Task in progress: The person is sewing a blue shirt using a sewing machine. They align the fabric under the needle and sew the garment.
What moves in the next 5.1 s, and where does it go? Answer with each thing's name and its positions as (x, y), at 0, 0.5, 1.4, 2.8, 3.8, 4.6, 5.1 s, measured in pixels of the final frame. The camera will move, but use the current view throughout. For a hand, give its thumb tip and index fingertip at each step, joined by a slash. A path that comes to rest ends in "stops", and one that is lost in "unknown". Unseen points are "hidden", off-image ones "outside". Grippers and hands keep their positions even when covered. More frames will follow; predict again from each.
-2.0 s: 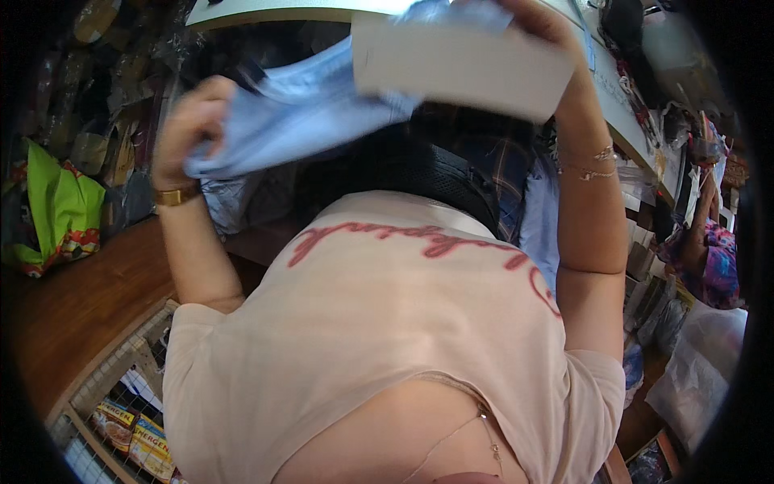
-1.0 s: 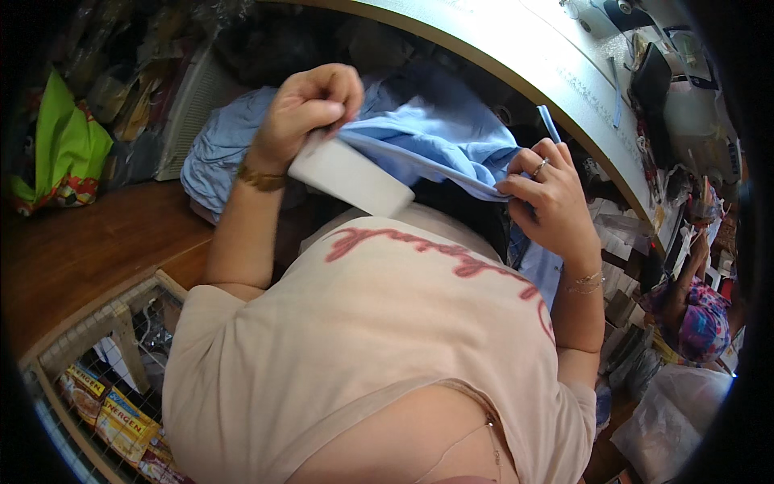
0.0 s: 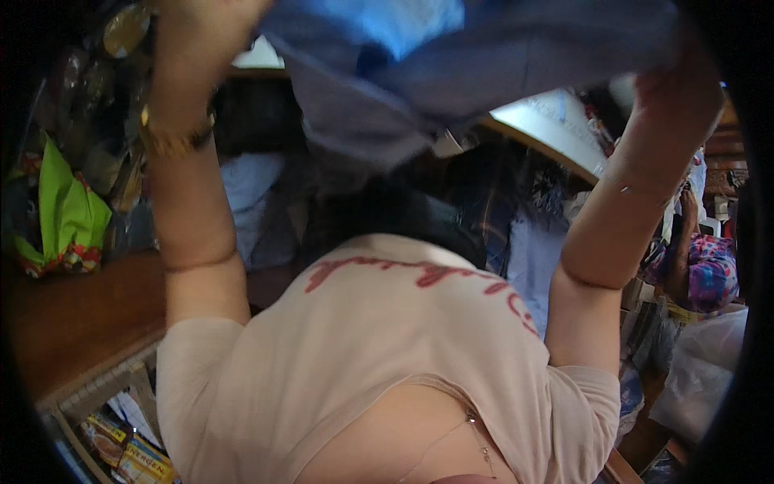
light blue shirt: (411, 67) (420, 113) (442, 111) (438, 115) (433, 103) (414, 99) (414, 98)
left hand: outside outside (477, 19)/(471, 12) (475, 30)/(470, 24) (472, 11)/(470, 4) unknown

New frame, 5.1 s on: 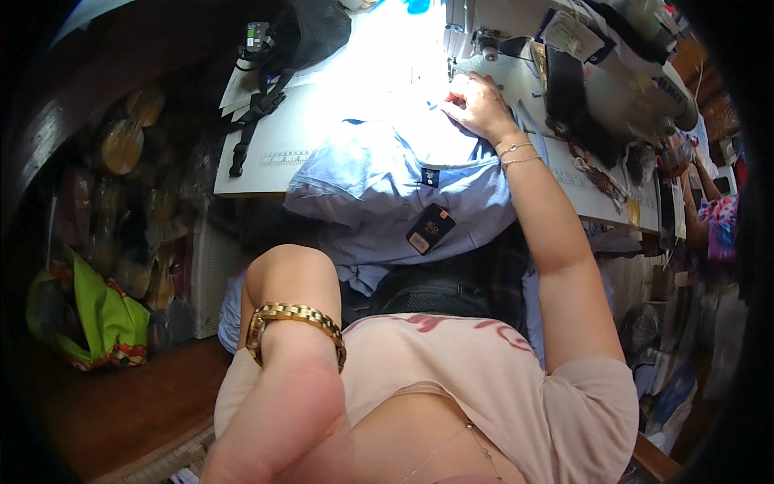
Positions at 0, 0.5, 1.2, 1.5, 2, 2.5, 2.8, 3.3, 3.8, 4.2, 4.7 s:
light blue shirt: (399, 188) (420, 204) (430, 195) stops
left hand: outside (463, 100)/(462, 94) (450, 101)/(445, 97) (446, 95)/(444, 90) (452, 88)/(441, 85) (451, 86)/(444, 89) (448, 86)/(442, 86) stops
right hand: (443, 102)/(451, 97) (458, 100)/(459, 96) (469, 95)/(463, 81) (480, 81)/(476, 69) (455, 86)/(456, 85) (451, 87)/(455, 84) (455, 85)/(460, 80) (451, 88)/(457, 83) stops

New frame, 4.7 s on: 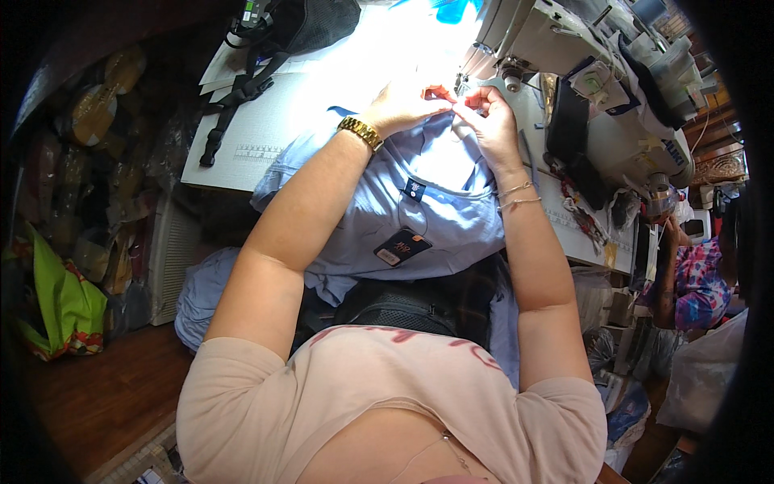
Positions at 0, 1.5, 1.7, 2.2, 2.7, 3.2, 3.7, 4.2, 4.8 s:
left hand: (453, 108)/(450, 97) (450, 114)/(446, 93) (457, 114)/(453, 99) (459, 107)/(444, 83) (458, 104)/(442, 81) (458, 106)/(446, 89) (449, 105)/(443, 99) (445, 93)/(440, 84) (446, 86)/(440, 75)
right hand: (454, 106)/(464, 99) (457, 108)/(460, 110) (457, 106)/(465, 107) (458, 107)/(470, 107) (451, 133)/(458, 113) (452, 137)/(458, 119) (453, 136)/(453, 116) (456, 128)/(458, 112) (456, 128)/(458, 111)

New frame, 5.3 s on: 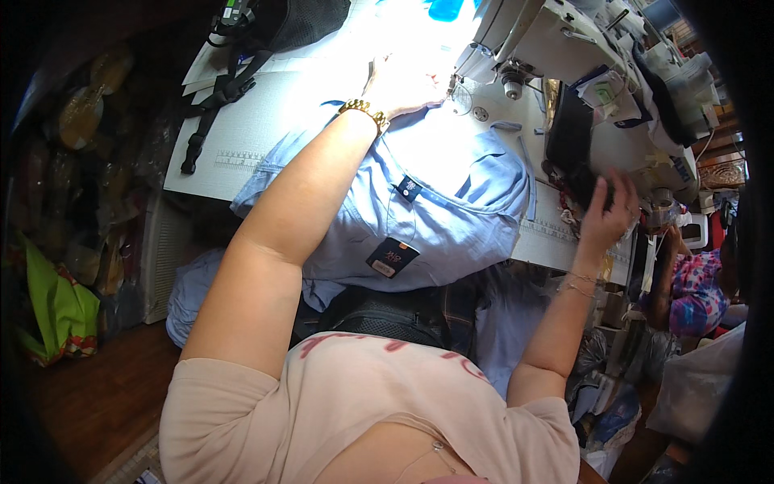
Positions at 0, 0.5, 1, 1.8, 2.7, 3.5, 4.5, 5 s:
left hand: (440, 91)/(437, 85) (442, 83)/(438, 82) (441, 79)/(434, 78) (441, 83)/(439, 72) (439, 82)/(435, 70) (443, 81)/(439, 74) (451, 122)/(439, 108) (452, 125)/(444, 112)
right hand: (600, 179)/(614, 166) (620, 205)/(635, 193) (619, 206)/(634, 194) (608, 210)/(617, 201) (612, 205)/(641, 200) (606, 208)/(615, 202) (709, 163)/(698, 153) (714, 194)/(705, 178)

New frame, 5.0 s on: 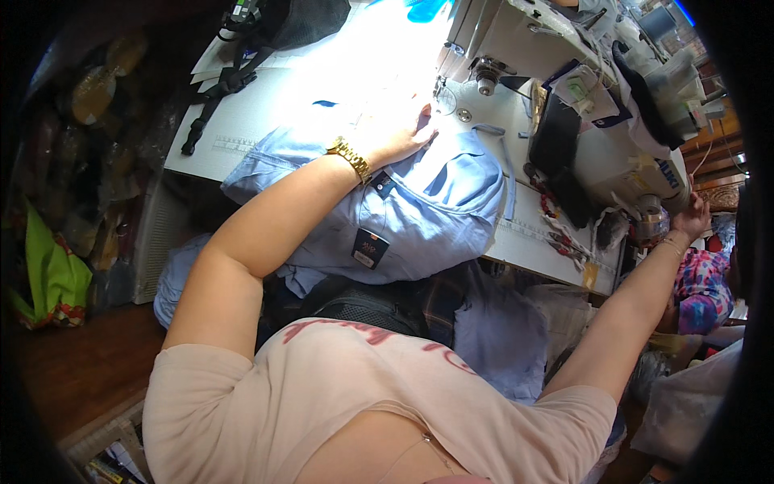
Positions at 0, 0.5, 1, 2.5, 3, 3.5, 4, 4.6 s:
light blue shirt: (381, 212) (373, 202) (358, 207) (360, 211) (358, 208) (356, 216) stops
red thread snips: (550, 220) (550, 220) (557, 230) (431, 108) (435, 126) (420, 143) (440, 138) hidden
left hand: (430, 124)/(424, 112) (401, 152)/(397, 141) (410, 130)/(408, 122) (416, 124)/(426, 101) (413, 106)/(417, 91) (413, 120)/(416, 128) (410, 119)/(415, 125) (412, 114)/(419, 123)
right hand: (702, 198)/(693, 182) (687, 164)/(693, 165) (566, 242)/(570, 228) (428, 116)/(433, 128) (423, 132)/(433, 130) (421, 144)/(421, 130) (438, 130)/(449, 124) (423, 131)/(425, 123)

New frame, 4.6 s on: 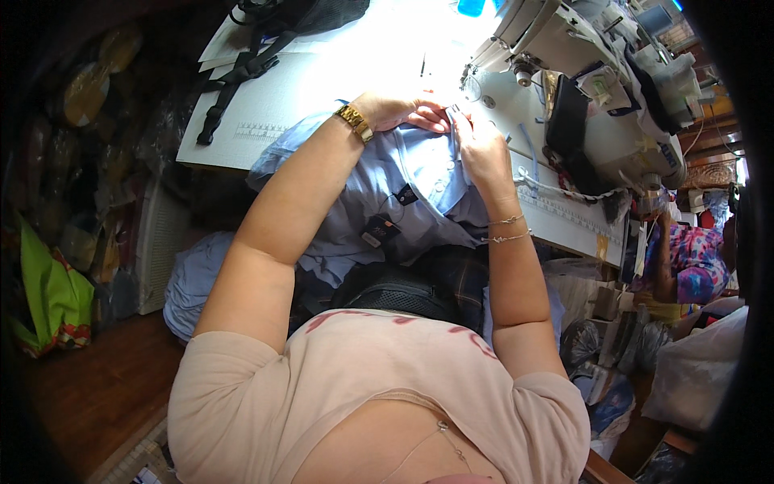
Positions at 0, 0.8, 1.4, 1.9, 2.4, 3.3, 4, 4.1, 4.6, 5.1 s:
light blue shirt: (393, 200) (392, 200) (400, 190) (401, 190) (401, 181) (284, 142) (316, 131) (317, 125) (320, 132) (327, 123)
left hand: (447, 100)/(451, 109) (449, 102)/(451, 110) (453, 90)/(448, 82) (451, 88)/(446, 83) (425, 34)/(419, 25) outside outside outside outside (431, 154)/(438, 140)
right hand: (459, 116)/(458, 109) (461, 111)/(459, 107) (571, 172)/(578, 161) (477, 109)/(466, 93) (490, 108)/(496, 103) unknown

